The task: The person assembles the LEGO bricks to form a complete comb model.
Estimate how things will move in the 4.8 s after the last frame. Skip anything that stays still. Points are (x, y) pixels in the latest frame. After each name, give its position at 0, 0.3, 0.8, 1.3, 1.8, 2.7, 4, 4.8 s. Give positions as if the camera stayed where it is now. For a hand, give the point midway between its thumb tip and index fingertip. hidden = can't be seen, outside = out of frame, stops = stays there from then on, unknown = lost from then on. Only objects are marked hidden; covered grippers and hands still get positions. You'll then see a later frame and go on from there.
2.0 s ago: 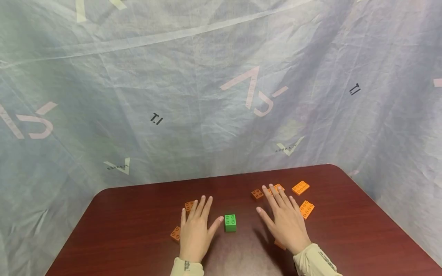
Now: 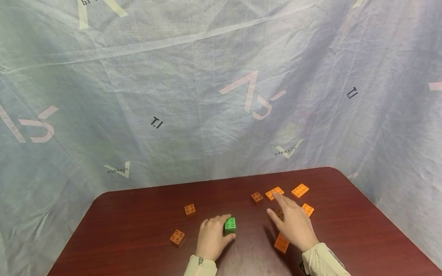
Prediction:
green square brick: (230, 225) (231, 226) (232, 228) (233, 231) stops
brown square brick: (278, 214) (278, 214) (278, 214) (278, 214) (277, 214) (276, 215) (257, 213) (240, 222)
right hand: (271, 202) (273, 204) (274, 209) (275, 212) (275, 217) (275, 218) (254, 214) (237, 223)

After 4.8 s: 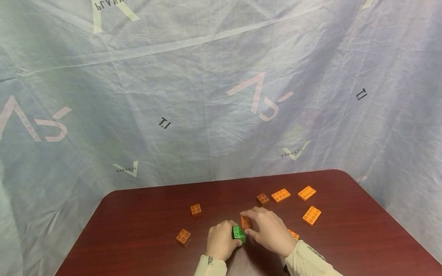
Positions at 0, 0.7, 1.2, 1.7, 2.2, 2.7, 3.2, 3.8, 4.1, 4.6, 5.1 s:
brown square brick: (246, 222) (242, 226) (240, 228) stops
right hand: (243, 224) (240, 228) (238, 231) (238, 232) (239, 232) (237, 232) (236, 233) (237, 232) (240, 231) (251, 226) (263, 224)

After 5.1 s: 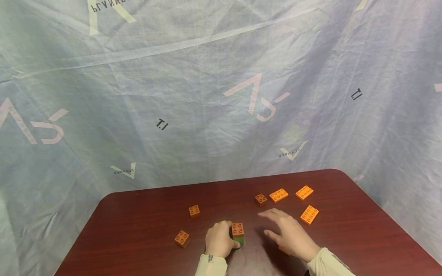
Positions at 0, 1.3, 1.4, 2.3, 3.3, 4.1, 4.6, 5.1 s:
orange rectangular plate: (289, 238) (289, 238) (289, 238) (288, 242) (287, 240) (282, 236) (274, 233) (265, 230)
right hand: (262, 224) (285, 231) (285, 232) (285, 245) (283, 243) (278, 238) (271, 235) (263, 231)

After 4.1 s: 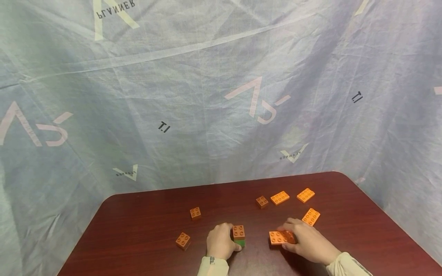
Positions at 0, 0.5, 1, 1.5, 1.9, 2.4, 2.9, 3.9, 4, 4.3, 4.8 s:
orange rectangular plate: (282, 237) (275, 234) (267, 231) (259, 228) (253, 226) (248, 228) (245, 229) stops
right hand: (279, 240) (272, 237) (264, 234) (256, 230) (251, 227) (246, 230) (242, 230) stops

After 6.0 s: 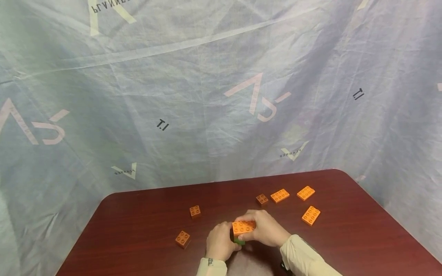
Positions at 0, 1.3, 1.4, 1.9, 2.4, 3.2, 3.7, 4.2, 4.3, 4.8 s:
left hand: (239, 240) (228, 236) (226, 235) (217, 231) (209, 224) (196, 226) (190, 233) (188, 239) stops

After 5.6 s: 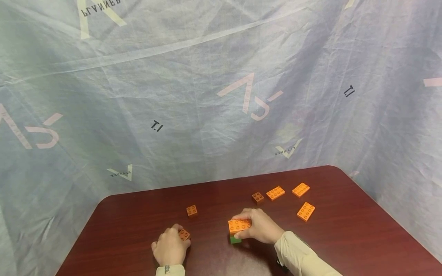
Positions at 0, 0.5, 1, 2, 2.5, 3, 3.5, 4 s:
brown square brick: (184, 235) (187, 231) (193, 227) (207, 219) (213, 218) (218, 218) (225, 219) (231, 222)
left hand: (186, 236) (190, 233) (196, 227) (210, 218) (217, 220) (222, 220) (230, 222) (236, 225)

